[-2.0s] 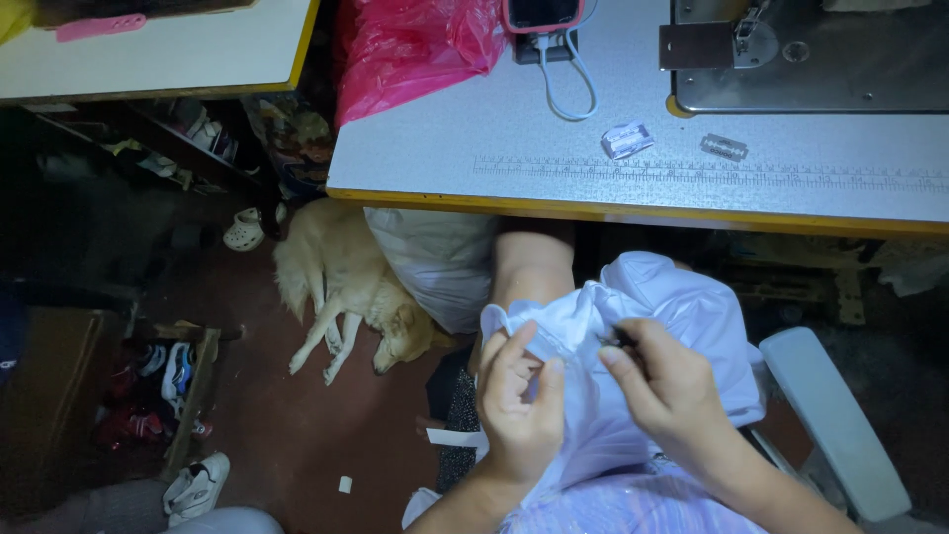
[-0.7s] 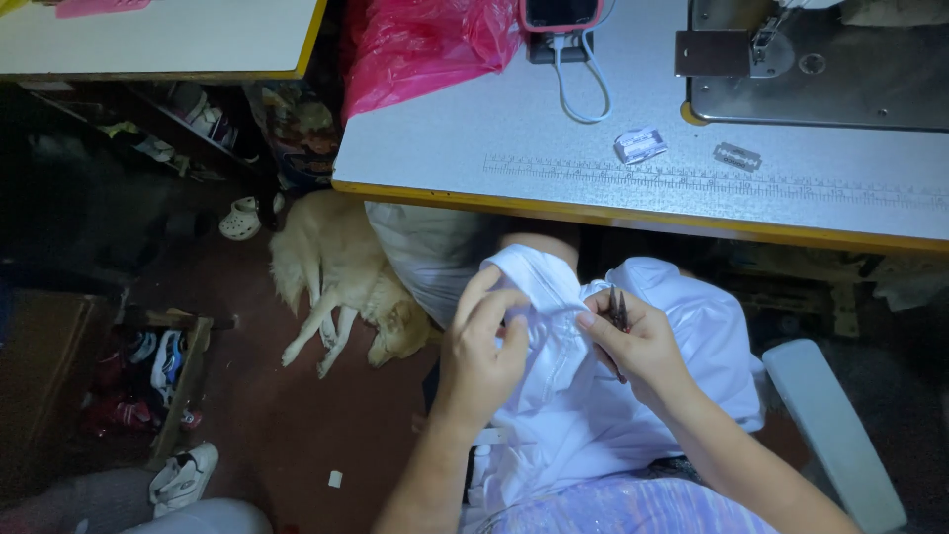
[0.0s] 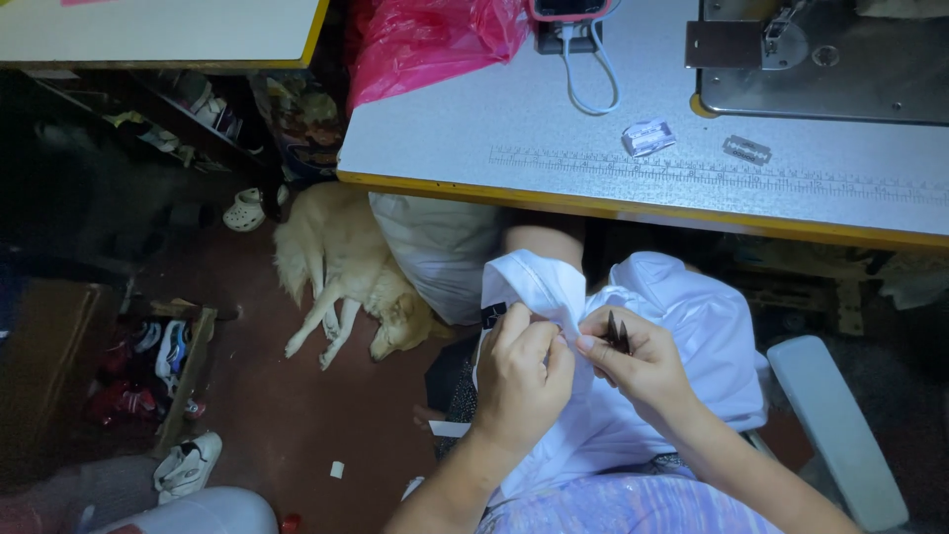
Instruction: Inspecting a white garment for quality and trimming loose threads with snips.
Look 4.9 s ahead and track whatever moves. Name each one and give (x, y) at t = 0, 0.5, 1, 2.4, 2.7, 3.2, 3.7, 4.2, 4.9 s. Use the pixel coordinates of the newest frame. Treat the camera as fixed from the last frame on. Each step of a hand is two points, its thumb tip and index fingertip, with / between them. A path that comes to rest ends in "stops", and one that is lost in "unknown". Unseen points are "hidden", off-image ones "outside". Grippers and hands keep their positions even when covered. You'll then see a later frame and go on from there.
white garment: (620, 380) (616, 384) (617, 385) (625, 379) (610, 375) (613, 350) (615, 341) (608, 349) (616, 376)
red thread snips: (617, 335) (624, 327) (622, 327) (850, 130) stops
metal razor blade: (746, 150) (746, 150) (746, 150) (742, 221) (683, 311) (632, 379) (623, 379) (625, 363) (641, 360)
left hand: (552, 337)/(551, 350) (554, 338)/(564, 347) (553, 341)/(561, 346) (567, 360)/(565, 362) (569, 362)/(564, 367) (575, 373)/(571, 378) (574, 378)/(578, 383) (559, 371)/(561, 362) (549, 349)/(557, 299)
right hand: (580, 341)/(585, 340) (587, 327)/(594, 337) (585, 330)/(590, 341) (759, 220)/(756, 230) (690, 320)/(699, 306) (623, 385)/(625, 397) (624, 390)/(617, 396) (625, 377)/(623, 385) (630, 366)/(627, 375)

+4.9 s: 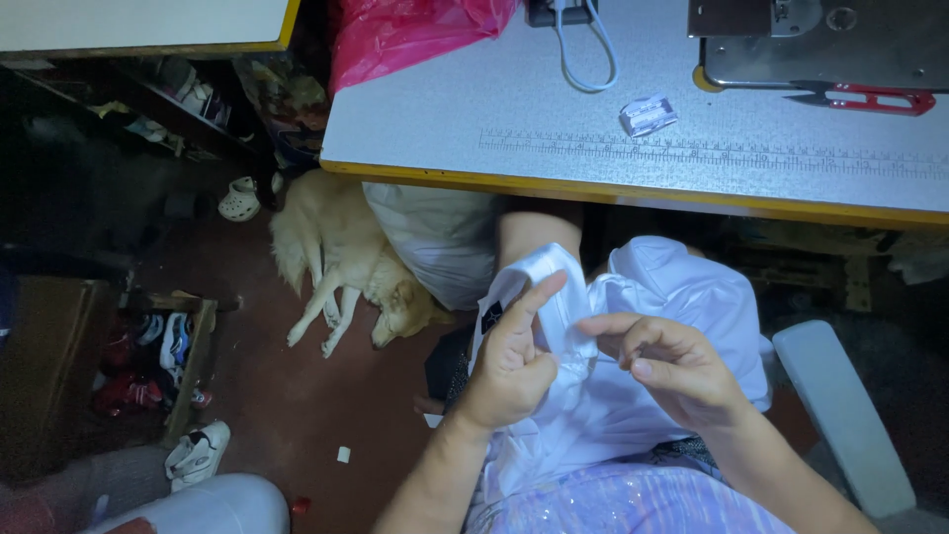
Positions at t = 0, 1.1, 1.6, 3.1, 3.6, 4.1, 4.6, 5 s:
white garment: (615, 371) (613, 357) (619, 337) (628, 330) (630, 330) (625, 330) (603, 379) (621, 389)
metal razor blade: (641, 356) (625, 367) (618, 383) hidden hidden (631, 382) (616, 359) (650, 346)
left hand: (545, 343)/(552, 290) (561, 351)/(559, 364) (575, 367)/(573, 381) (585, 382)/(585, 389) (588, 383)/(585, 389) (581, 378)/(580, 382) (527, 302)/(534, 309) (540, 381)/(548, 273)
right hand: (630, 360)/(627, 369) (619, 372)/(617, 381) (619, 384)/(621, 394) (621, 392)/(627, 397) (619, 389)/(626, 397) (642, 382)/(631, 395) (603, 361)/(606, 370) (640, 348)/(639, 358)

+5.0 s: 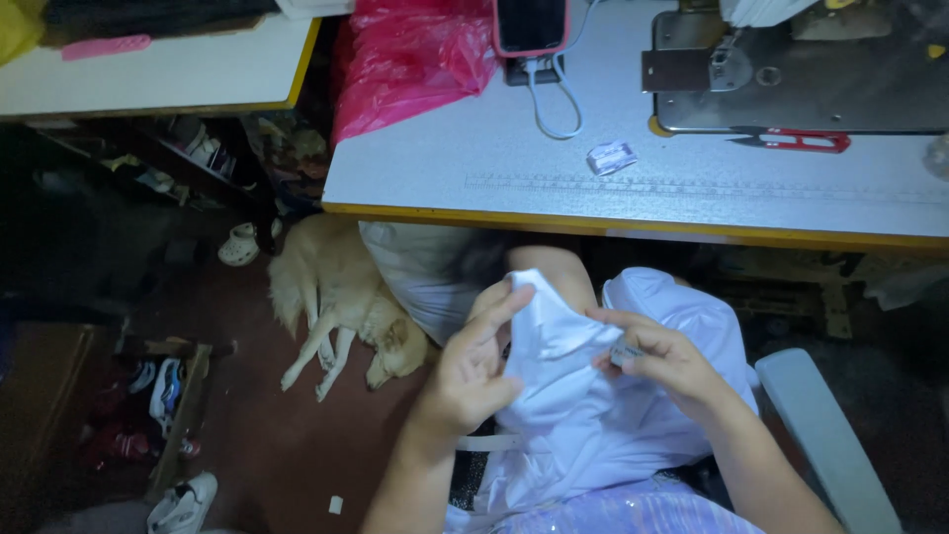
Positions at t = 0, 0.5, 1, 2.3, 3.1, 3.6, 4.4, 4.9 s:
white garment: (601, 398) (632, 404) (607, 402) (608, 383) (610, 382) (610, 380) (607, 388) (604, 388)
metal razor blade: (623, 355) hidden hidden (597, 308) (605, 313) (601, 306) (585, 321) (579, 326)
left hand: (524, 390)/(527, 289) (518, 372)/(528, 280) (538, 359)/(557, 277) (562, 318)/(544, 335) (560, 319)/(555, 328) (561, 318)/(552, 334) (552, 321)/(556, 331) (550, 318)/(553, 331)
right hand: (619, 362)/(619, 373) (815, 464)/(814, 475) (601, 418)/(610, 429) (587, 318)/(584, 295) (593, 316)/(601, 335) (591, 312)/(598, 336) (583, 321)/(594, 345) (576, 328)/(590, 347)

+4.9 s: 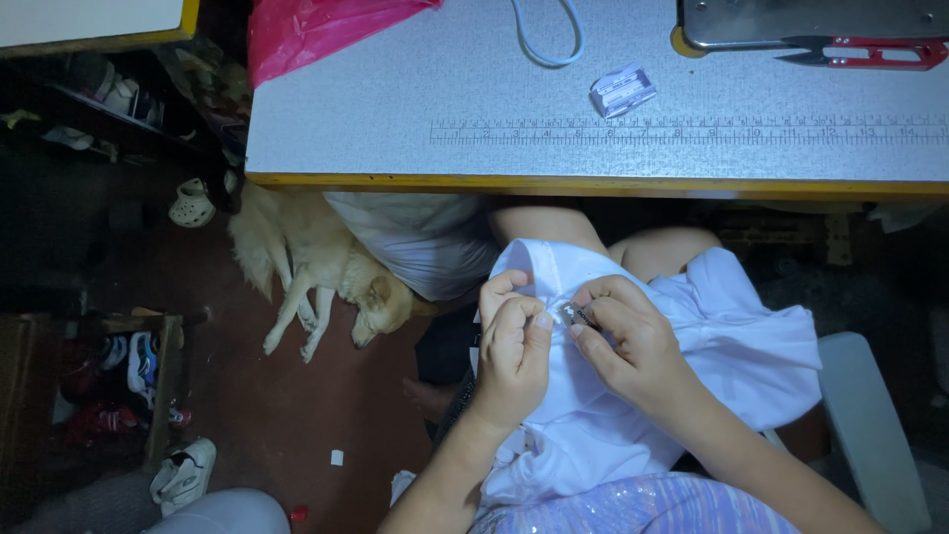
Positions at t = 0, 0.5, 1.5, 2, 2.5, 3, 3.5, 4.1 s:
metal razor blade: (575, 316) (573, 318) (606, 309) (594, 299) (583, 302) (573, 306) (605, 308) (577, 303)
left hand: (539, 311)/(544, 323) (541, 313)/(543, 323) (561, 310)/(548, 318) (542, 301)/(543, 312) (538, 299)/(541, 310) (541, 310)/(545, 314) (559, 307)/(544, 315) (539, 300)/(541, 307)
right hand: (572, 320)/(589, 340) (573, 322)/(587, 342) (597, 316)/(609, 340) (585, 300)/(602, 332) (579, 304)/(592, 332) (570, 309)/(588, 339) (598, 314)/(609, 338) (574, 309)/(584, 332)

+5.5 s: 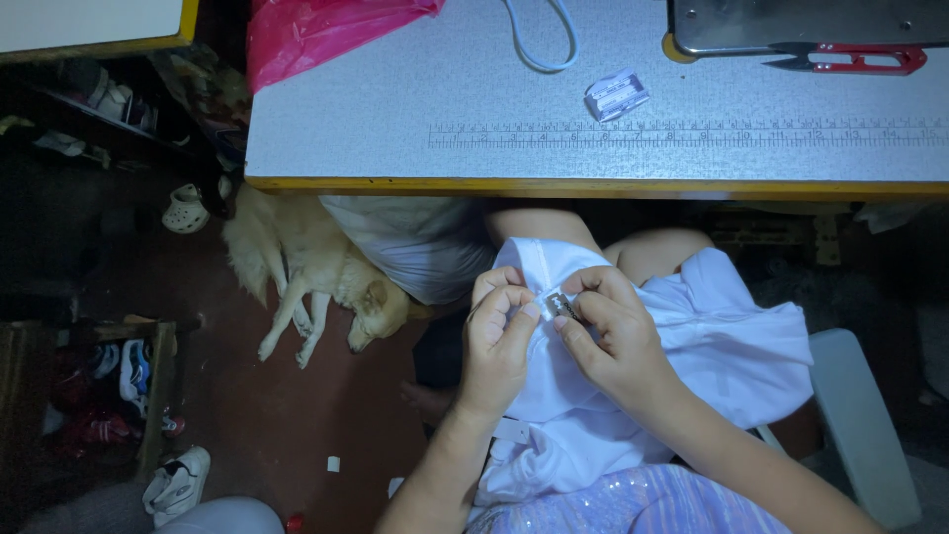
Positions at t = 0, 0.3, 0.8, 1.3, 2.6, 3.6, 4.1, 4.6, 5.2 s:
white garment: (601, 398) (601, 397) (601, 398) (608, 392) (599, 394) (600, 395) (601, 396) (601, 399) (633, 368)
metal razor blade: (560, 306) (559, 305) (559, 307) (577, 302) (568, 309) (567, 310) (569, 309) (568, 312) (649, 265)
left hand: (533, 304)/(536, 313) (533, 305)/(536, 314) (533, 305)/(536, 313) (533, 307)/(536, 318) (538, 301)/(541, 310) (541, 303)/(542, 316) (541, 307)/(540, 318) (542, 314)/(541, 323) (553, 283)/(561, 242)
right hand: (559, 312)/(577, 336) (560, 313)/(579, 337) (555, 317)/(576, 336) (570, 311)/(588, 335) (564, 315)/(585, 340) (566, 315)/(577, 336) (567, 316)/(580, 337) (568, 319)/(581, 337) (638, 273)/(650, 299)

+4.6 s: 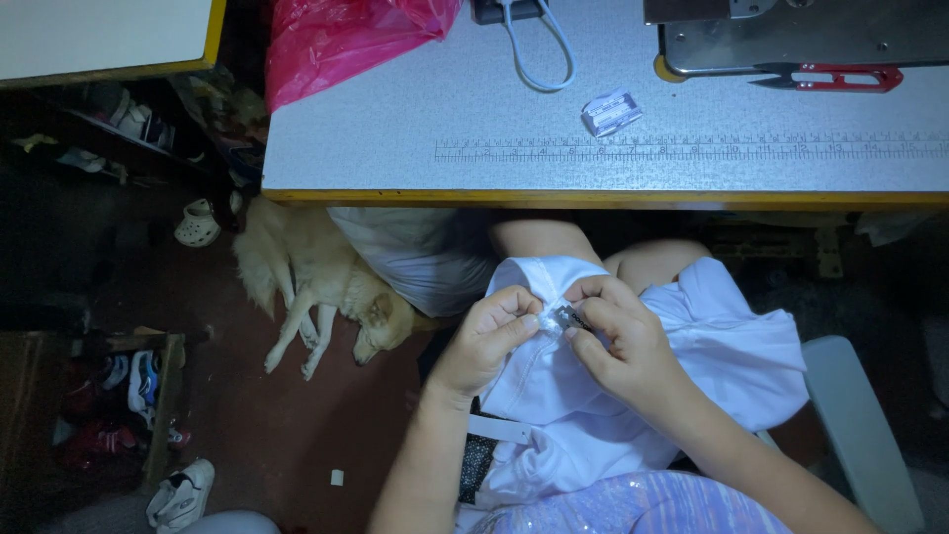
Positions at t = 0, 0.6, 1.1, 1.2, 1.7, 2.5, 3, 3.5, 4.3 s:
white garment: (601, 400) (631, 372) (624, 382) (622, 380) (625, 384) (627, 379) (615, 387) (609, 390) (607, 393)
metal razor blade: (568, 317) (646, 272) (615, 304) (614, 319) (610, 312) (592, 291) (591, 325) (620, 338) (609, 351)
left hand: (543, 319)/(542, 327) (553, 290)/(561, 250) (561, 275)/(537, 296) (570, 276)/(538, 298) (536, 291)/(542, 298) (545, 293)/(542, 300) (565, 325)/(560, 330) (570, 338)/(561, 349) (570, 350)/(566, 350)
right hand: (568, 324)/(581, 341) (635, 280)/(648, 305) (602, 313)/(594, 325) (602, 327)/(597, 343) (600, 320)/(603, 335) (584, 296)/(599, 313) (596, 337)/(617, 352) (619, 348)/(643, 370) (614, 359)/(628, 381)

